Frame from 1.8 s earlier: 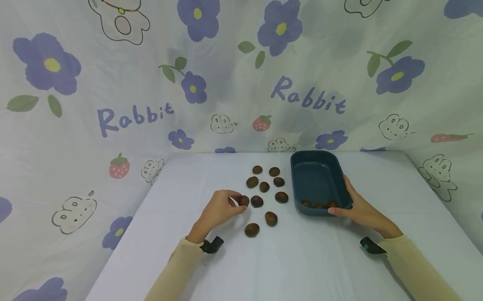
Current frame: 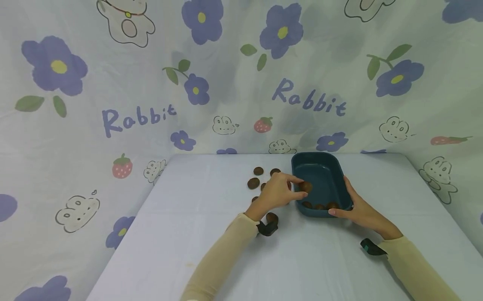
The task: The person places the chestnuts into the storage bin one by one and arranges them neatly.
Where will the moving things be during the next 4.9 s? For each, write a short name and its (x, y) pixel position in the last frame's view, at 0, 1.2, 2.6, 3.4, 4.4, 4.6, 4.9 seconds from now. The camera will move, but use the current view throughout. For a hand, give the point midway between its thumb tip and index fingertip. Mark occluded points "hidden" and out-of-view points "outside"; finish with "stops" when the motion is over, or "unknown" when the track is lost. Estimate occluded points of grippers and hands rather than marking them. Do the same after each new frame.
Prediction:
brown chestnut: (306, 187) (321, 193) (325, 198) stops
left hand: (298, 189) (314, 196) (320, 200) (302, 186) (248, 192) (249, 198) (250, 201)

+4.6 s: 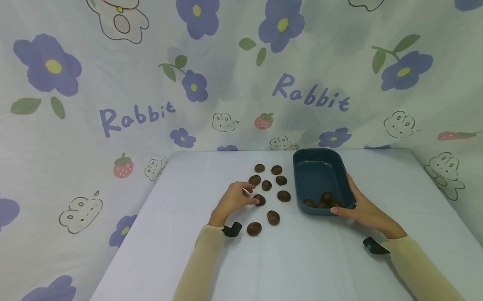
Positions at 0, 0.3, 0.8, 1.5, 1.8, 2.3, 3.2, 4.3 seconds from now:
brown chestnut: (259, 200) (259, 200) (259, 200) (258, 199) (259, 195) (263, 189) (286, 183) (310, 186)
left hand: (249, 196) (251, 200) (251, 201) (251, 201) (251, 197) (255, 191) (276, 184) (302, 187)

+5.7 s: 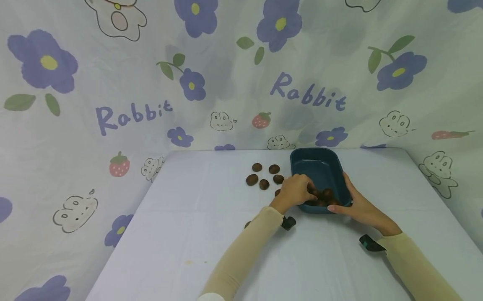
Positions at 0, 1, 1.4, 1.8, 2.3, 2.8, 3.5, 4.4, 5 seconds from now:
brown chestnut: (252, 227) (252, 227) (252, 227) (252, 227) (252, 227) (253, 226) (254, 222) (266, 205) (280, 193)
left hand: (309, 196) (282, 179) (254, 191) (246, 209) (243, 228) (244, 229) (245, 226) (256, 209) (270, 196)

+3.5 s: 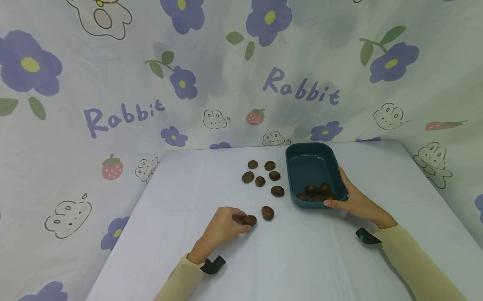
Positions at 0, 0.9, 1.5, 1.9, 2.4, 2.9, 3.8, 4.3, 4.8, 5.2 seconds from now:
brown chestnut: (250, 221) (260, 203) (274, 190) (283, 184) (291, 181) (298, 181) (302, 188) stops
left hand: (241, 225) (251, 208) (265, 194) (274, 186) (282, 183) (290, 183) (294, 190) (296, 191) (297, 188) (279, 169)

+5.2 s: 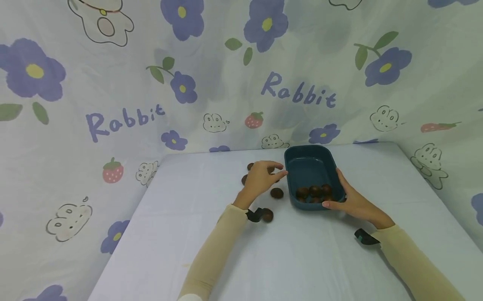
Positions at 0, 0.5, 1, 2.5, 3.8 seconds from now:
brown chestnut: (245, 180) (245, 180) (245, 180) (248, 177) (269, 168)
left hand: (277, 170) (247, 162) (236, 168) (240, 179) (260, 170)

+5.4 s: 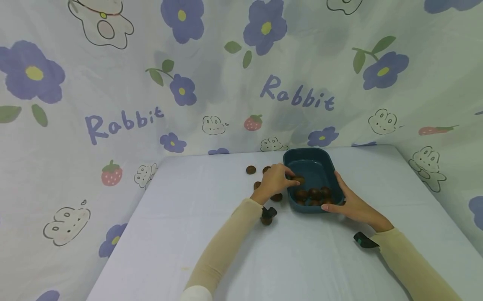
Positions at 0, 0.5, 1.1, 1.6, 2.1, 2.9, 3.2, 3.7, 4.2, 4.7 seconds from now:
left hand: (290, 181) (293, 185) (296, 186) (296, 184) (270, 170) (245, 176) (246, 181) (250, 187) (251, 189) (250, 183)

